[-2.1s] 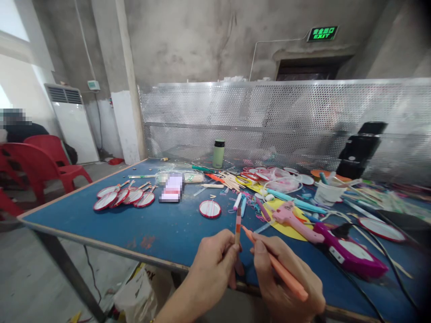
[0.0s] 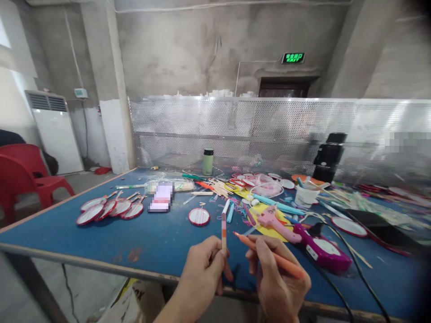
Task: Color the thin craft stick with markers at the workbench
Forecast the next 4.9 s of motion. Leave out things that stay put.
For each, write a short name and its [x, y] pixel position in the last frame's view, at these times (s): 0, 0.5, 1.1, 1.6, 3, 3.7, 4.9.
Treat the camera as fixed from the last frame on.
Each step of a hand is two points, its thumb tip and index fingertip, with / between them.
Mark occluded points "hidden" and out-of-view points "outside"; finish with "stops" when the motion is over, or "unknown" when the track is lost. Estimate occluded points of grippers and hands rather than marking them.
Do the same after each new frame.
orange marker: [269, 256] [264, 255] [263, 252] [260, 251] [249, 246] stops
left hand: [230, 246]/[230, 261] [232, 250]/[229, 267] [227, 251]/[228, 262] [232, 248]/[226, 255] [230, 243]/[225, 250] stops
right hand: [255, 240]/[248, 240] [254, 240]/[244, 243] [252, 238]/[244, 239] [250, 236]/[243, 235] [240, 236]/[233, 235] [238, 236]/[231, 237] [236, 235]/[231, 239]

